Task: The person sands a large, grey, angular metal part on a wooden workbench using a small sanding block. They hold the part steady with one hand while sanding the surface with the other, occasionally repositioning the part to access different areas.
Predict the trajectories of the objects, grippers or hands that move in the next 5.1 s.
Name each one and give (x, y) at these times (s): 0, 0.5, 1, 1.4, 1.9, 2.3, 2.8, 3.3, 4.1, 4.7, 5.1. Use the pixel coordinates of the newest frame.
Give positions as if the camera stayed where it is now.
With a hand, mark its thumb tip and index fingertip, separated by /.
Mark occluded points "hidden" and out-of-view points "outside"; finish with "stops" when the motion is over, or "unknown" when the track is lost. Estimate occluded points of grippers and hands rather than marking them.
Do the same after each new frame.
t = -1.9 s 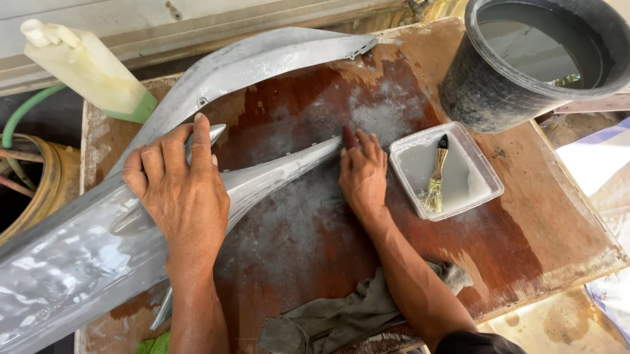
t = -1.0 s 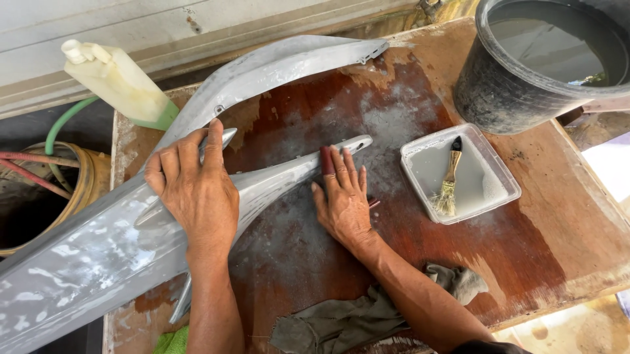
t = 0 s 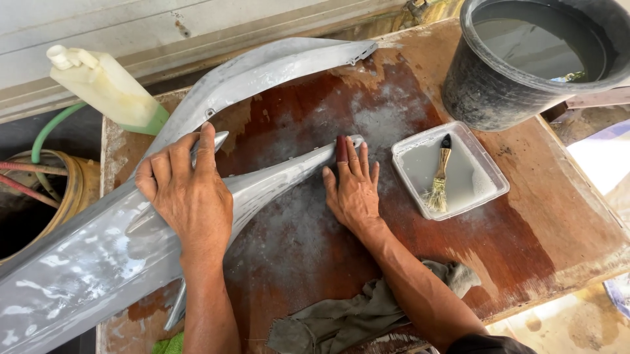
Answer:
large grey angular panel: (157, 236) (159, 237) (160, 238) (161, 238) (163, 241) (163, 240) (163, 239) (164, 240) (161, 241) (151, 246) (148, 255)
dark red sandpaper block: (342, 148) (338, 150) (319, 162) (324, 160) (353, 143) (364, 138) (355, 141) (368, 137) (335, 152) (307, 166) (300, 174)
left hand: (208, 156)/(211, 127) (210, 158)/(213, 129) (212, 157)/(214, 130) (211, 159)/(216, 131) (213, 161)/(216, 133) (214, 161)/(218, 133) (215, 160)/(218, 134) (215, 162)/(219, 134) (208, 165)/(216, 132) (206, 180)/(207, 137) (206, 183)/(199, 147)
right hand: (325, 172)/(341, 144) (324, 172)/(335, 147) (308, 189)/(313, 156) (314, 189)/(319, 167) (340, 171)/(346, 161) (350, 163)/(362, 152) (350, 164)/(355, 158) (360, 161)/(367, 155) (334, 175)/(329, 155) (305, 192)/(301, 169) (299, 199)/(288, 171)

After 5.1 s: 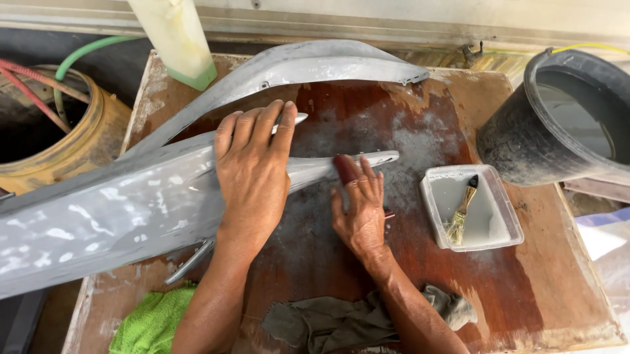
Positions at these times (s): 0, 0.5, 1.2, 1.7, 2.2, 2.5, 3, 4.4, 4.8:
large grey angular panel: (202, 197) (199, 197) (194, 212) (184, 200) (177, 198) (171, 201) (182, 202) (164, 212) (172, 201)
dark red sandpaper block: (345, 168) (346, 168) (324, 172) (298, 180) (273, 189) (270, 189) (285, 174) (276, 171) (271, 173)
left hand: (276, 145)/(289, 108) (282, 150)/(292, 111) (290, 159)/(301, 125) (274, 137)/(309, 113) (290, 129)/(312, 110) (292, 126)/(306, 107) (231, 132)/(260, 115) (239, 145)/(262, 113) (231, 147)/(250, 108)
right hand: (335, 192)/(337, 162) (335, 192)/(337, 172) (315, 197)/(316, 167) (287, 204)/(289, 175) (264, 215)/(265, 181) (257, 217)/(258, 193) (269, 213)/(282, 174) (266, 202)/(267, 175) (264, 202)/(262, 175)

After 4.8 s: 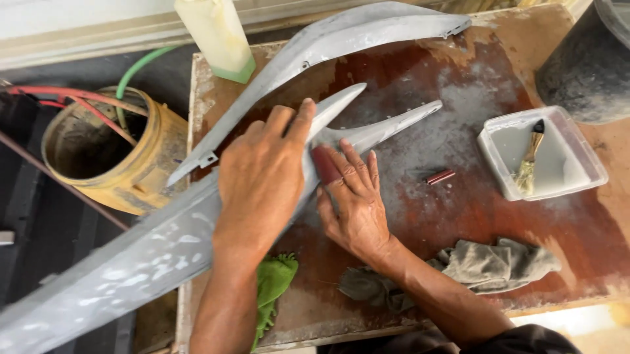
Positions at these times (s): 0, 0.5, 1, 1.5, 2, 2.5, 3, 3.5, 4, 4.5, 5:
large grey angular panel: (246, 202) (262, 180) (270, 177) (275, 180) (278, 184) (315, 139) (304, 123) (303, 116) (299, 74) outside outside
dark red sandpaper block: (326, 164) (331, 146) (352, 142) (345, 144) (352, 137) (393, 114) (375, 122) (380, 124) (390, 62) outside outside
left hand: (289, 145)/(303, 105) (295, 134)/(297, 100) (298, 132)/(298, 104) (301, 144)/(293, 107) (308, 149)/(300, 109) (328, 67)/(297, 16) (306, 59)/(282, 36) (277, 48)/(265, 35) (262, 17)/outside outside unknown
right hand: (323, 193)/(318, 168) (337, 176)/(329, 167) (356, 170)/(348, 140) (350, 170)/(342, 159) (351, 164)/(348, 139) (380, 144)/(375, 114) (361, 129)/(361, 118) (362, 116)/(364, 105) (370, 76)/(374, 53) outside (346, 44)/outside

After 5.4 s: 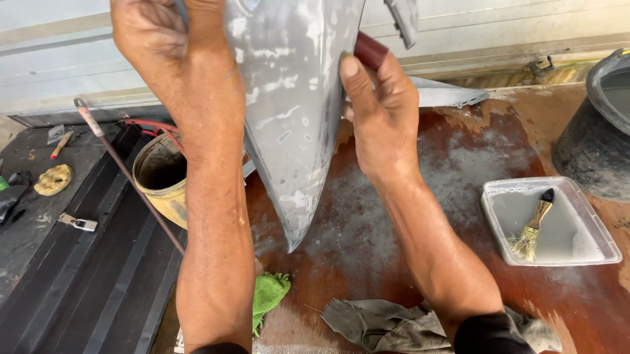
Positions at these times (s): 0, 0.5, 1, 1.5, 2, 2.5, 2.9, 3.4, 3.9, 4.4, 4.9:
large grey angular panel: (290, 34) (248, 40) (229, 108) (243, 154) (265, 189) (290, 201) (300, 205) (303, 217) (310, 223) (308, 220) (305, 218)
dark red sandpaper block: (369, 50) (344, 4) (319, 63) (314, 111) (319, 143) (330, 161) (331, 166) (344, 170) (345, 172) (335, 246) (324, 267)
right hand: (347, 71)/(341, 45) (318, 23)/outside (300, 79)/(304, 84) (298, 124)/(308, 129) (306, 151)/(328, 161) (317, 170)/(346, 177) (320, 176)/(345, 180) (334, 173)/(357, 185) (330, 172)/(348, 183) (331, 257)/(341, 257) (319, 272)/(324, 265)

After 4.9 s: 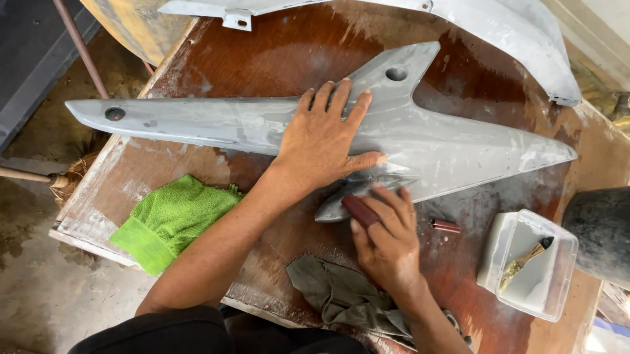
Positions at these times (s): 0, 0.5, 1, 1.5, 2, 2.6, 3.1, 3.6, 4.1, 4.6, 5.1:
dark red sandpaper block: (359, 210) (378, 207) (352, 222) (340, 208) (331, 210) (350, 200) (367, 194) (370, 213) (362, 221) (388, 206) (399, 206)
left hand: (379, 160)/(363, 96) (388, 155)/(362, 95) (390, 153)/(364, 93) (389, 153)/(363, 93) (388, 153)/(362, 95) (390, 154)/(363, 95) (388, 150)/(361, 94) stops
right hand: (353, 215)/(358, 206) (365, 216)/(366, 214) (347, 228)/(347, 221) (335, 224)/(332, 214) (326, 228)/(327, 220) (346, 211)/(353, 210) (359, 206)/(364, 206) (364, 221)/(365, 220) (359, 224)/(358, 218) (380, 212)/(383, 219) (387, 213)/(389, 228)

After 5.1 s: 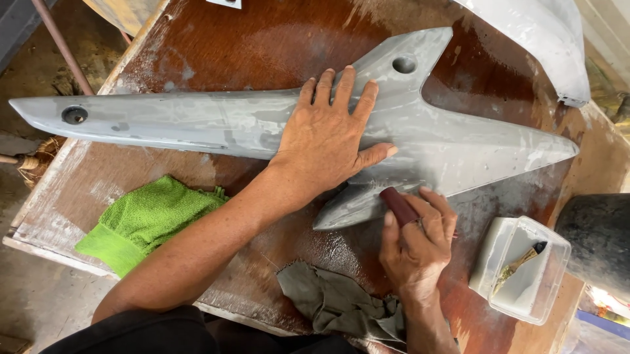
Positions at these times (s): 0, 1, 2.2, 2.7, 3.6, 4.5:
dark red sandpaper block: (398, 206) (359, 238) (348, 234) (339, 236) (391, 209) (409, 195)
right hand: (385, 213)/(385, 229) (352, 239)/(352, 244) (344, 240)/(341, 245) (338, 236)/(344, 249) (387, 210)/(384, 213) (401, 199)/(393, 207)

